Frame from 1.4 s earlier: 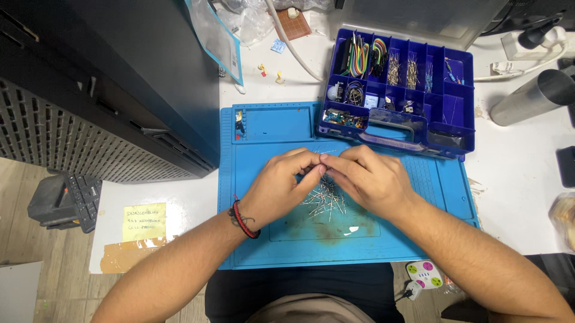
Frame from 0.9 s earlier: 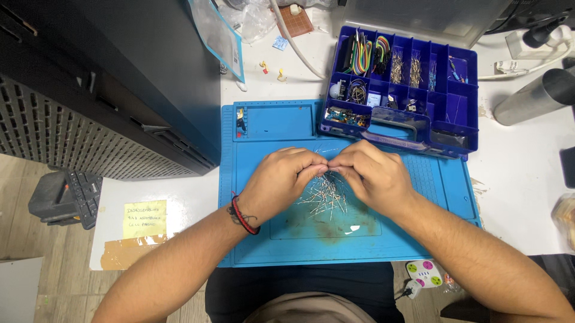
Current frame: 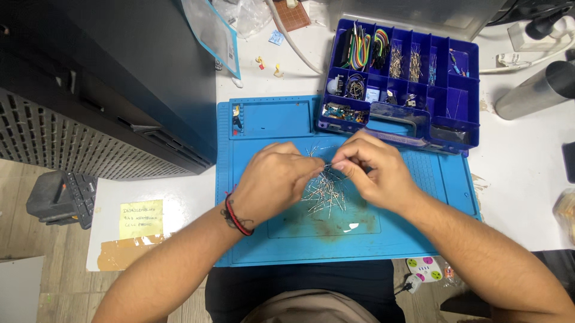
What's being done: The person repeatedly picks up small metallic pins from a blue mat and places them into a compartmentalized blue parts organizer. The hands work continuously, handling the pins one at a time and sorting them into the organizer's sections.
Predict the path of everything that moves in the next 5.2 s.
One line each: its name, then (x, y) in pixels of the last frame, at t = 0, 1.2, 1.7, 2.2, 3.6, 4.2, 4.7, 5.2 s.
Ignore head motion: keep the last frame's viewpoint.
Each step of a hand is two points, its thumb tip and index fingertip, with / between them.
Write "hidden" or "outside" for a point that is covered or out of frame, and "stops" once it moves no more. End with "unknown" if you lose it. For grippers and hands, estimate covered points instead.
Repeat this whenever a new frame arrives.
bunch of blue resistors: (327, 165) (326, 169) (309, 150) (311, 150) (326, 169) (322, 171) (322, 169) (314, 156)
left hand: (314, 169)/(321, 171) (315, 173)/(320, 173) (303, 148)/(309, 144) (305, 149)/(309, 145) (322, 170)/(327, 168) (317, 168)/(320, 170) (319, 171)/(324, 172) (305, 162)/(311, 160)
right hand: (336, 158)/(334, 161) (332, 162)/(333, 166) (335, 182)/(340, 183) (336, 181)/(336, 185) (330, 168)/(346, 173) (331, 167)/(336, 177) (329, 164)/(330, 166) (330, 162)/(335, 153)

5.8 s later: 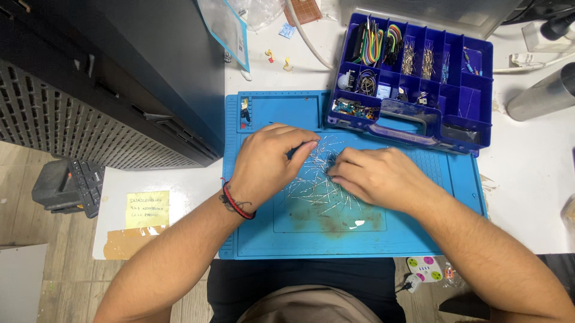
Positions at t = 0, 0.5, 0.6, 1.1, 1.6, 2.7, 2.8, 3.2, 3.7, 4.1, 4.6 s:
bunch of blue resistors: (318, 140) (320, 142) (320, 141) (320, 143) (320, 144) (335, 156) (337, 157) (337, 161) (326, 146) (327, 147) (328, 154)
left hand: (310, 144)/(318, 137) (311, 145)/(318, 138) (314, 146)/(319, 140) (313, 146)/(320, 140) (314, 148)/(321, 141) (326, 155)/(338, 150) (329, 157)/(340, 153) (329, 161)/(342, 159) (320, 146)/(330, 143) (322, 148)/(330, 145) (326, 154)/(332, 150)
right hand: (335, 176)/(343, 178) (336, 178)/(340, 180) (335, 177)/(340, 178) (333, 177)/(340, 178) (328, 173)/(333, 166) (343, 156)/(345, 127) (343, 156)/(342, 132) (338, 159)/(339, 157) (350, 175)/(353, 176) (353, 171)/(356, 175) (349, 169)/(354, 170)

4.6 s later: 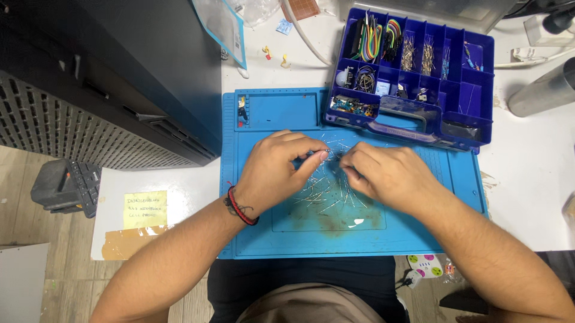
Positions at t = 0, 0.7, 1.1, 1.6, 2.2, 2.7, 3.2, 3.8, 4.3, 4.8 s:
bunch of blue resistors: (325, 153) (331, 159) (336, 159) (385, 116) (445, 63) stops
left hand: (323, 153)/(330, 149) (326, 162)/(336, 162) (331, 166)/(334, 152) (325, 154)/(323, 134) (314, 158)/(315, 147) (312, 168)/(313, 154) (313, 164)/(312, 153) (310, 159)/(312, 157) (315, 174)/(323, 168) (310, 163)/(323, 162)
right hand: (347, 168)/(352, 168) (340, 158)/(338, 155) (347, 155)/(353, 161) (458, 50)/(473, 60) (371, 179)/(372, 155) (366, 169)/(363, 152) (369, 179)/(358, 162) (359, 165)/(353, 155) (352, 178)/(352, 173) (379, 185)/(382, 184)

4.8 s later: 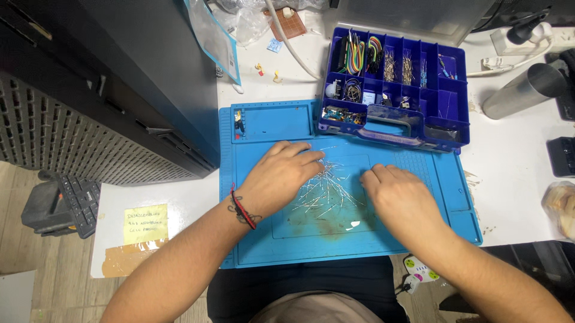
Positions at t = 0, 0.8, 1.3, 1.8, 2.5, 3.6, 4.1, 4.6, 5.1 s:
bunch of silver metal pins: (323, 179) (316, 177) (312, 182) (314, 182) (312, 179) (315, 173) (321, 165) (319, 171) (311, 169)
left hand: (306, 171)/(319, 170) (306, 179)/(311, 158) (306, 180)/(308, 168) (308, 180)/(302, 175) (305, 186)/(302, 175) (311, 174)/(308, 176) (311, 167)/(316, 169) (309, 174)/(312, 179) (307, 175)/(306, 173)
right hand: (372, 189)/(375, 188) (330, 183)/(335, 152) (323, 184)/(324, 174) (324, 199)/(324, 174) (317, 186)/(313, 161) (319, 172)/(317, 171) (320, 166)/(317, 156) (318, 169)/(319, 163) (324, 167)/(328, 168)

